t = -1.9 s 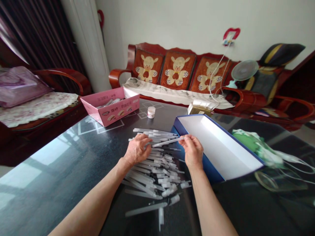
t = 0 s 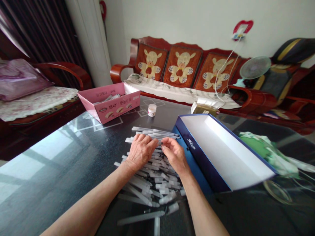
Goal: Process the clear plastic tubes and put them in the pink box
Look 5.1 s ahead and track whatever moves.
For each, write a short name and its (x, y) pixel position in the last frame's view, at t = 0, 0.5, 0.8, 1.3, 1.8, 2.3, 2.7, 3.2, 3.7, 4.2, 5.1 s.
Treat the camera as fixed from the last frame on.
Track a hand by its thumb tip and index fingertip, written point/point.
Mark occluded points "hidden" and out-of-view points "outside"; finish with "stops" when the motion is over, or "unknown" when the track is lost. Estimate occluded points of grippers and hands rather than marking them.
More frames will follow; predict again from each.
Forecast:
translucent plastic pen tube: (145, 142) (146, 142) (146, 141) (145, 141) (145, 141) (146, 141) (146, 142) (145, 142) (137, 142) (138, 140) (155, 137)
left hand: (157, 144)/(157, 144) (158, 145)/(157, 144) (158, 145)/(157, 144) (158, 145)/(156, 144) (158, 145)/(157, 144) (158, 146)/(157, 144) (158, 146)/(157, 144) (158, 145)/(157, 143) (156, 142)/(152, 143) (150, 140)/(155, 136) (146, 130)/(144, 129)
right hand: (163, 146)/(163, 141) (163, 145)/(163, 140) (163, 145)/(161, 144) (163, 145)/(161, 142) (163, 145)/(162, 142) (165, 142)/(162, 142) (164, 143)/(162, 146) (163, 145)/(161, 146) (177, 140)/(175, 139) (171, 143)/(169, 142) (167, 140)/(165, 138)

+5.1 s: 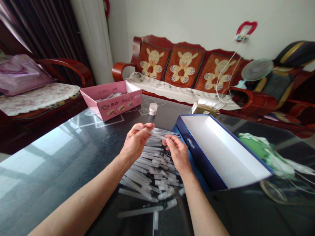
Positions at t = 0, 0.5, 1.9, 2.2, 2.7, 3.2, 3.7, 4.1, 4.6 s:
translucent plastic pen tube: (156, 135) (162, 140) (165, 141) (153, 141) hidden hidden hidden hidden hidden
left hand: (148, 128)/(145, 127) (160, 144)/(159, 142) (164, 145)/(161, 150) (155, 146)/(156, 145) (144, 133)/(143, 136) (141, 132)/(140, 135) (158, 145)/(161, 141) (159, 144)/(158, 142) (158, 143)/(158, 141)
right hand: (168, 138)/(165, 137) (166, 139)/(165, 136) (178, 136)/(174, 133) (169, 145)/(164, 144) (170, 144)/(166, 141) (170, 147)/(167, 144) (162, 144)/(160, 140) (162, 142)/(162, 143) (162, 143)/(163, 138)

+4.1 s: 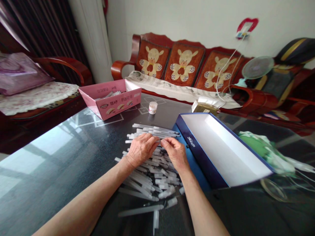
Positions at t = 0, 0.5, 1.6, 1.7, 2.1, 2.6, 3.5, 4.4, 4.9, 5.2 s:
translucent plastic pen tube: (145, 142) (146, 139) (146, 138) (146, 138) (147, 137) (147, 138) (146, 138) (145, 133) (150, 130) (159, 130)
left hand: (159, 143)/(158, 141) (159, 142)/(158, 140) (159, 142)/(157, 141) (159, 142)/(157, 141) (161, 142)/(160, 141) (161, 141)/(160, 140) (161, 140)/(159, 140) (162, 140)/(158, 138) (150, 127)/(153, 124) (156, 126)/(151, 124)
right hand: (162, 140)/(162, 142) (162, 142)/(163, 137) (163, 141)/(160, 142) (162, 142)/(161, 138) (166, 140)/(163, 141) (167, 139)/(163, 142) (168, 143)/(166, 140) (166, 141)/(164, 139) (172, 140)/(171, 135) (174, 136)/(170, 132)

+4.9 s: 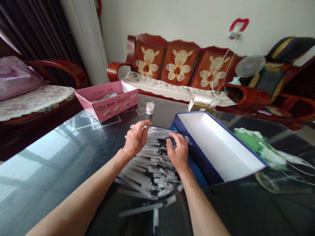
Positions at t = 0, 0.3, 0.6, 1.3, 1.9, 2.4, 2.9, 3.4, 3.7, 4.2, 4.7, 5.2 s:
translucent plastic pen tube: (148, 130) (156, 130) (159, 134) (164, 138) (165, 138) (167, 139) (153, 140) hidden hidden hidden hidden hidden
left hand: (147, 128)/(150, 124) (152, 126)/(148, 125) (154, 130)/(153, 131) (161, 140)/(159, 145) (164, 142)/(164, 142) (167, 139)/(165, 149) (157, 144)/(156, 145) (144, 137)/(145, 138) (147, 140)/(147, 139) (146, 143)/(149, 145) (145, 144)/(150, 146) (149, 144)/(150, 145)
right hand: (169, 140)/(168, 134) (171, 135)/(167, 132) (173, 135)/(172, 132) (169, 134)/(168, 134) (170, 135)/(167, 134) (178, 133)/(174, 131) (169, 138)/(163, 141) (168, 141)/(164, 140) (163, 144)/(159, 145) (163, 147)/(159, 148) (163, 145)/(159, 144) (160, 148)/(159, 147)

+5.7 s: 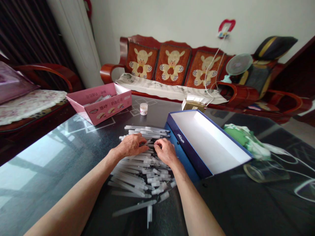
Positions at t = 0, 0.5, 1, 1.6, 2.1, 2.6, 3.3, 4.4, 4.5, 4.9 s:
translucent plastic pen tube: (139, 145) (141, 140) (139, 139) (139, 138) (140, 138) (139, 142) stops
left hand: (148, 147)/(145, 145) (148, 145)/(147, 144) (154, 141)/(153, 141) (153, 140)/(152, 140) (154, 143)/(152, 144) (156, 148)/(156, 148) (155, 146)/(155, 146) stops
right hand: (156, 146)/(155, 147) (160, 143)/(158, 144) (156, 138)/(155, 141) (158, 137)/(155, 139) (160, 137)/(158, 142) (161, 145)/(160, 152) (162, 144)/(159, 147) (160, 146)/(158, 144) (159, 146)/(159, 141) (162, 145)/(159, 144)

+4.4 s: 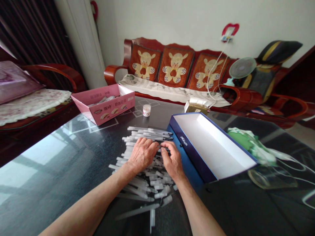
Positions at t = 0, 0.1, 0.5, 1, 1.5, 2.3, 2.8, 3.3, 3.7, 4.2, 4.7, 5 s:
translucent plastic pen tube: (142, 142) (142, 142) (142, 142) (142, 142) (139, 143) (142, 138) (159, 139) (163, 144) (162, 144) (163, 146) stops
left hand: (158, 147)/(157, 147) (158, 148)/(157, 147) (158, 148)/(157, 146) (157, 147)/(158, 146) (157, 147)/(155, 146) (148, 135)/(148, 132) (154, 138)/(152, 136) (160, 148)/(158, 154) (157, 150)/(158, 149) (164, 149)/(158, 161) (162, 150)/(161, 156) (162, 151)/(159, 156)
right hand: (163, 148)/(161, 146) (162, 148)/(162, 142) (165, 147)/(162, 146) (163, 148)/(160, 147) (165, 147)/(164, 140) (170, 145)/(168, 140) (175, 139)/(173, 138) (167, 142)/(167, 139) (166, 142)/(163, 142) (168, 143)/(165, 143) (165, 142)/(162, 142) (167, 142)/(163, 142)

